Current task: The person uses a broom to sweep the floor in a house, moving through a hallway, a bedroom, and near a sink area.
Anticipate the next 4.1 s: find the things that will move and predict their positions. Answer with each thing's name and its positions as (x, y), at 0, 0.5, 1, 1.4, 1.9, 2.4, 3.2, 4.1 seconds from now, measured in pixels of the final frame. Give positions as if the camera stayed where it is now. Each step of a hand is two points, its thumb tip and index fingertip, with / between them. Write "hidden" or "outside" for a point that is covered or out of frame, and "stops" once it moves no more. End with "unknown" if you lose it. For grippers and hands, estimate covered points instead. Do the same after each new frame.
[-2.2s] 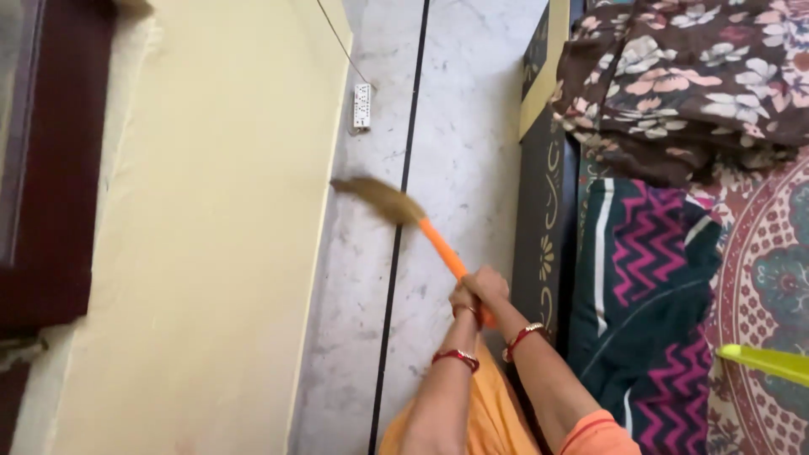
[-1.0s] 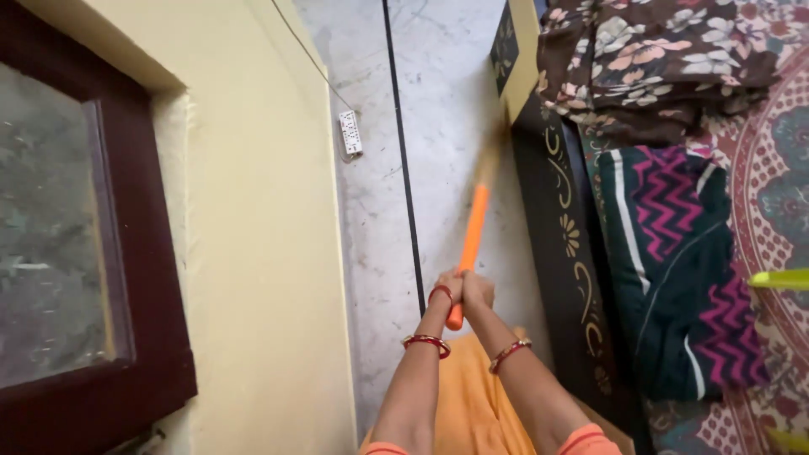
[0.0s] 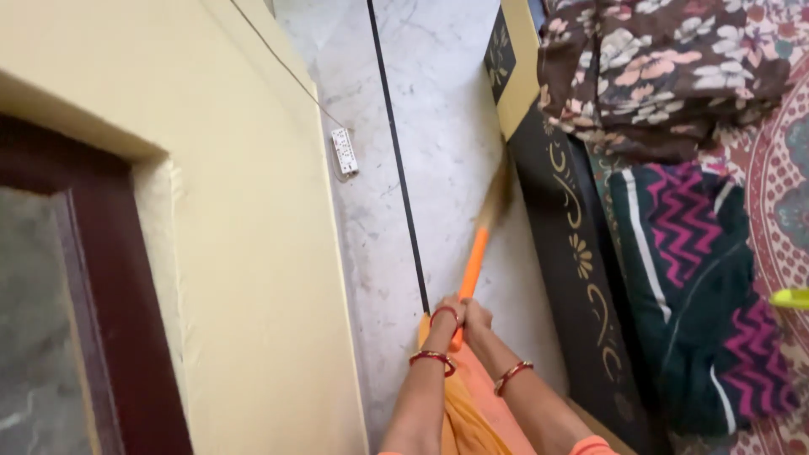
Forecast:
grass broom with orange handle: (480, 243) (421, 151) (425, 160) (403, 85) (455, 138) (389, 81) (403, 15) (421, 11)
left hand: (464, 303)/(462, 300) (429, 217)/(425, 218) (418, 222)/(420, 225) (438, 166)/(431, 166) (521, 148)/(521, 151) (450, 112)/(451, 115) (413, 88)/(423, 98) (444, 81)/(440, 91)
right hand: (461, 295)/(459, 301) (430, 210)/(429, 219) (419, 221)/(420, 230) (437, 166)/(437, 167) (512, 158)/(520, 161) (443, 127)/(447, 128) (419, 84)/(426, 89) (445, 80)/(440, 88)

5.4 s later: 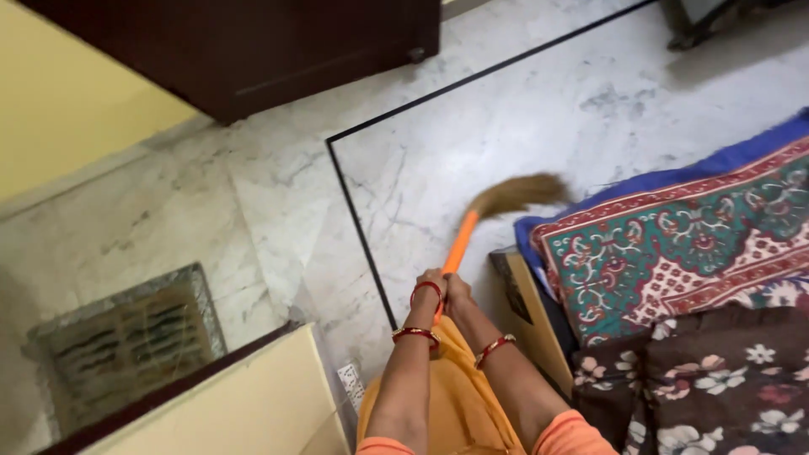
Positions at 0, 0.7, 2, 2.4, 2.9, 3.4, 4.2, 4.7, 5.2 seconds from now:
grass broom with orange handle: (468, 227) (536, 188) (690, 101) (707, 99) outside outside outside outside outside
left hand: (444, 275)/(442, 281) (487, 217)/(483, 212) (628, 160)/(618, 158) (661, 128)/(651, 138) (772, 125)/(755, 129) outside outside outside outside
right hand: (445, 270)/(438, 274) (491, 212)/(484, 216) (628, 160)/(625, 160) (651, 133)/(642, 145) (776, 125)/(764, 132) outside outside outside outside

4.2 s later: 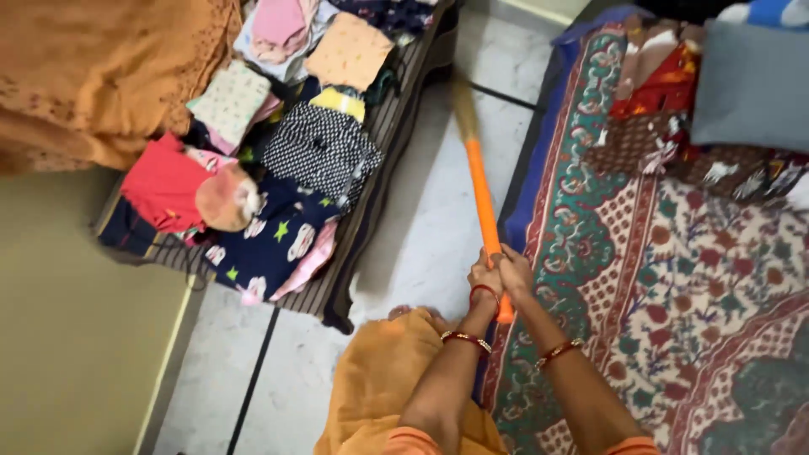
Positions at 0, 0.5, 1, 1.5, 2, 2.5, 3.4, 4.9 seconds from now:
grass broom with orange handle: (478, 164) (497, 168) (446, 181) (388, 305) (345, 418) (286, 366) (239, 435) outside
left hand: (499, 257)/(493, 252) (500, 216)/(497, 216) (473, 230)/(469, 231) (423, 345)/(424, 343) outside/(394, 452) (364, 373)/(374, 366) (316, 399)/(325, 390) (381, 449)/(388, 437)
right hand: (496, 257)/(500, 244) (497, 213)/(496, 216) (474, 233)/(474, 233) (416, 348)/(427, 343) (382, 454)/(391, 442) (362, 381)/(359, 365) (312, 408)/(309, 397) outside/(379, 454)

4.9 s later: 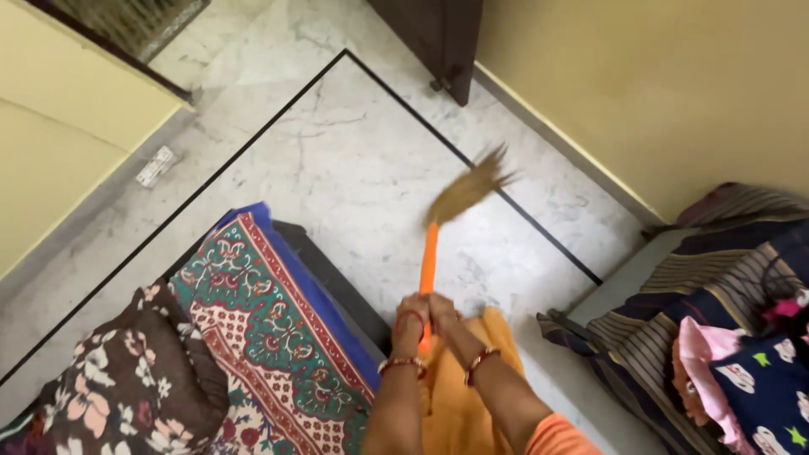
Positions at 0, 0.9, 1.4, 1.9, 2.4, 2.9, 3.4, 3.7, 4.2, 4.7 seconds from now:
grass broom with orange handle: (431, 240) (413, 287) (396, 180) (360, 217) (293, 134) (270, 149) (238, 64) (217, 110) (229, 26) outside
left hand: (426, 301)/(426, 306) (477, 278)/(473, 278) (430, 215)/(439, 212) (405, 223)/(409, 222) (333, 172)/(338, 171) (317, 151)/(321, 152) (266, 103)/(276, 100) (263, 125)/(272, 132) (252, 57)/(265, 63) (209, 46)/(220, 50)
right hand: (425, 292)/(420, 294) (469, 302)/(470, 297) (437, 229)/(438, 224) (400, 234)/(403, 233) (336, 178)/(341, 177) (308, 160)/(324, 165) (280, 119)/(300, 124) (258, 133)/(276, 138) (249, 65)/(263, 75) (213, 54)/(233, 70)

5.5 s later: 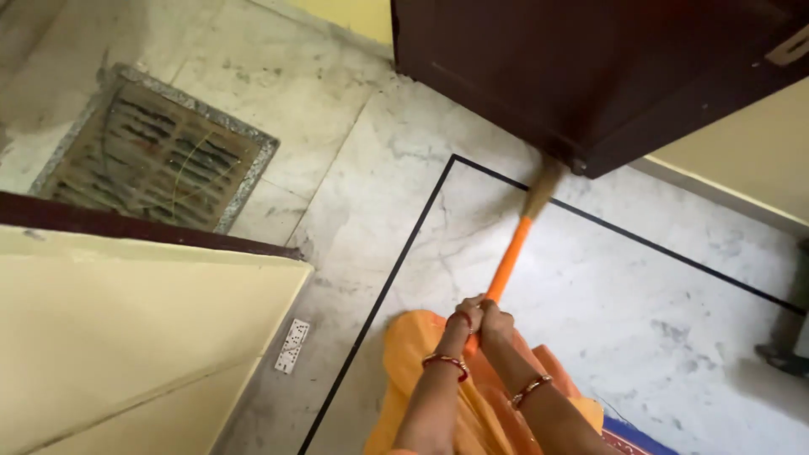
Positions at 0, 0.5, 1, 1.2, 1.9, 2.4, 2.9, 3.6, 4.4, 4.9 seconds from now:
grass broom with orange handle: (521, 233) (480, 219) (392, 162) (393, 161) (339, 220) (436, 166) (372, 133) (293, 64) (335, 56) (363, 110)
left hand: (488, 301)/(490, 299) (459, 282)/(458, 282) (420, 224)/(423, 226) (415, 241)/(422, 249) (353, 281)/(358, 285) (414, 230)/(413, 234) (385, 190)/(386, 196) (336, 130)/(334, 132) (366, 137)/(365, 144) (383, 191)/(385, 194)
right hand: (488, 295)/(482, 306) (463, 278)/(462, 293) (418, 227)/(428, 237) (417, 242)/(422, 254) (351, 276)/(353, 287) (413, 227)/(415, 240) (383, 185)/(387, 200) (339, 129)/(346, 143) (366, 137)/(370, 152) (381, 193)/(384, 205)

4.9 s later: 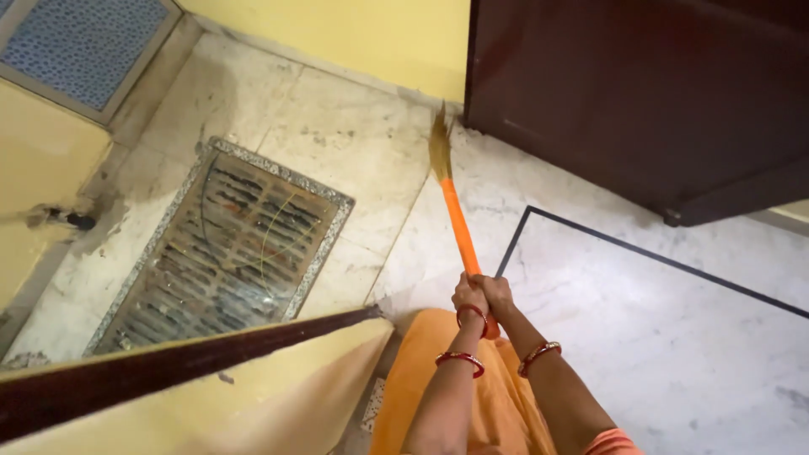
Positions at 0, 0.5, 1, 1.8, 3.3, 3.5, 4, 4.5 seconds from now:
grass broom with orange handle: (451, 198) (465, 213) (471, 221) (419, 184) (267, 256) (257, 298) (297, 351) (355, 268)
left hand: (476, 278)/(477, 279) (487, 296)/(486, 295) (490, 296)/(490, 294) (442, 254)/(441, 253) (358, 245)/(350, 254) (340, 263)/(335, 277) (339, 312)/(344, 310) (395, 239)/(400, 238)
right hand: (473, 278)/(473, 287) (482, 293)/(485, 302) (484, 294)/(490, 304) (442, 253)/(448, 264) (356, 250)/(364, 251) (342, 276)/(350, 273) (342, 319)/(348, 311) (401, 250)/(411, 242)

